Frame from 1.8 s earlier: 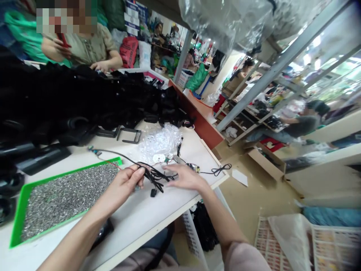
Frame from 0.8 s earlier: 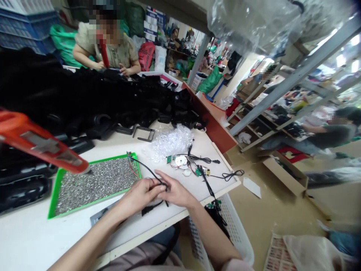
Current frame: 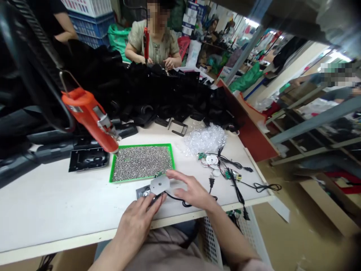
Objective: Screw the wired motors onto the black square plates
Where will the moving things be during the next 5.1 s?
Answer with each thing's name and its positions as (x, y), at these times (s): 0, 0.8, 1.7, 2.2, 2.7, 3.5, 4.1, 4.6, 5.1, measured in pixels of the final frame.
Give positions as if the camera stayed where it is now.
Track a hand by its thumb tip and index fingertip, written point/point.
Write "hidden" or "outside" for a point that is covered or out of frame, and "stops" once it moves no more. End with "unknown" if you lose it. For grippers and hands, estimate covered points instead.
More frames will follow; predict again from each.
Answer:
wired motor assembly with black cord: (168, 190) (181, 188) (157, 198) stops
left hand: (144, 210)/(163, 196) (173, 186)/(172, 190) (143, 207)/(143, 187) (143, 200)/(144, 187) (144, 195)/(145, 187) (145, 194)/(145, 187) (142, 194)/(147, 183) (143, 195)/(146, 187) (148, 205)/(147, 186)
right hand: (171, 195)/(166, 175) (174, 193)/(177, 173) (154, 201)/(150, 200) (155, 205)/(151, 197) (152, 204)/(150, 198) (153, 206)/(153, 214) (147, 211)/(145, 200) stops

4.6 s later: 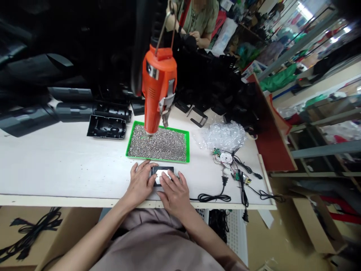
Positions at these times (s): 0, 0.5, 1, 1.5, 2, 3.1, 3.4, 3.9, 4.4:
wired motor assembly with black cord: (167, 180) (165, 180) (173, 183) (175, 186) (172, 178) (164, 177) (164, 176) (169, 179) (169, 179)
left hand: (154, 174)/(157, 167) (157, 184)/(158, 167) (158, 175)/(157, 166) (158, 175)/(157, 165) (157, 175)/(158, 165) (153, 175)/(157, 164) (153, 176)/(157, 162) (148, 148)/(148, 145) (153, 141)/(155, 143)
right hand: (159, 191)/(158, 179) (158, 190)/(157, 178) (189, 179)/(182, 176) (168, 195)/(174, 192) (171, 178)/(171, 173) (166, 178)/(164, 170) (165, 177)/(163, 169) (183, 130)/(177, 118) unknown

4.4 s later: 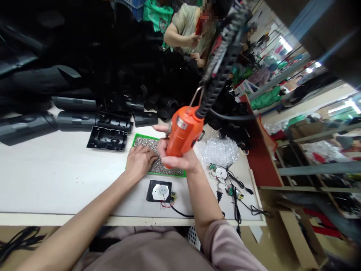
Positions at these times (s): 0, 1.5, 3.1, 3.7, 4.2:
orange electric screwdriver: hidden (206, 171) (189, 185) (227, 200) (222, 197)
wired motor assembly with black cord: (169, 196) (165, 198) (178, 206) (162, 209) (162, 209)
black square plate: (160, 191) (158, 194) (166, 194) (158, 196) (158, 196)
left hand: (155, 155)/(156, 156) (152, 186)/(157, 185) (162, 190)/(165, 192) (152, 188)/(151, 203) (153, 191)/(149, 207)

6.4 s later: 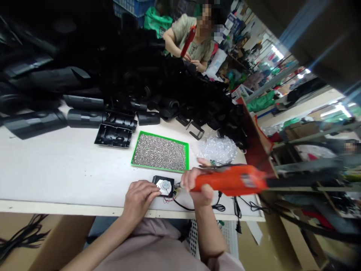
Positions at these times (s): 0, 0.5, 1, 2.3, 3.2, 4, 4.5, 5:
orange electric screwdriver: hidden (214, 186) (222, 177) hidden (216, 186) (194, 171) (192, 172) (190, 172)
wired motor assembly with black cord: (170, 191) (170, 191) (170, 191) (165, 200) (159, 199) (162, 197) stops
black square plate: (164, 187) (164, 187) (164, 187) (158, 189) (158, 191) (160, 189) (155, 186) (158, 187)
left hand: (159, 189)/(159, 191) (159, 194)/(156, 196) (153, 172)/(154, 159) (153, 198)/(159, 198) (155, 197)/(154, 190) (154, 196)/(160, 193) stops

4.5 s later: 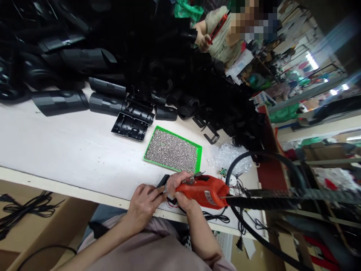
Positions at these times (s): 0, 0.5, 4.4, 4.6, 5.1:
orange electric screwdriver: (204, 179) (202, 179) (147, 124) stops

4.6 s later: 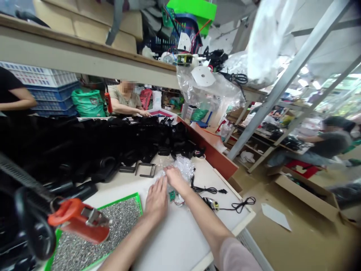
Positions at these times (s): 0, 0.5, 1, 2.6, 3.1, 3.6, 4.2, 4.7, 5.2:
wired motor assembly with black cord: (193, 192) (193, 192) (193, 192) (193, 192) (193, 192) (200, 186) (235, 161) (225, 141) (224, 158)
black square plate: hidden hidden outside outside (122, 269) stops
left hand: (162, 197)/(166, 181) (162, 185)/(164, 176) (167, 199)/(170, 196) outside unknown
right hand: (164, 174)/(163, 172) (177, 175)/(175, 175) (165, 180)/(166, 172) outside (205, 203)/(200, 198) (210, 181)/(204, 178) (246, 137)/(240, 135) (239, 111)/(234, 110) (230, 123)/(223, 121)

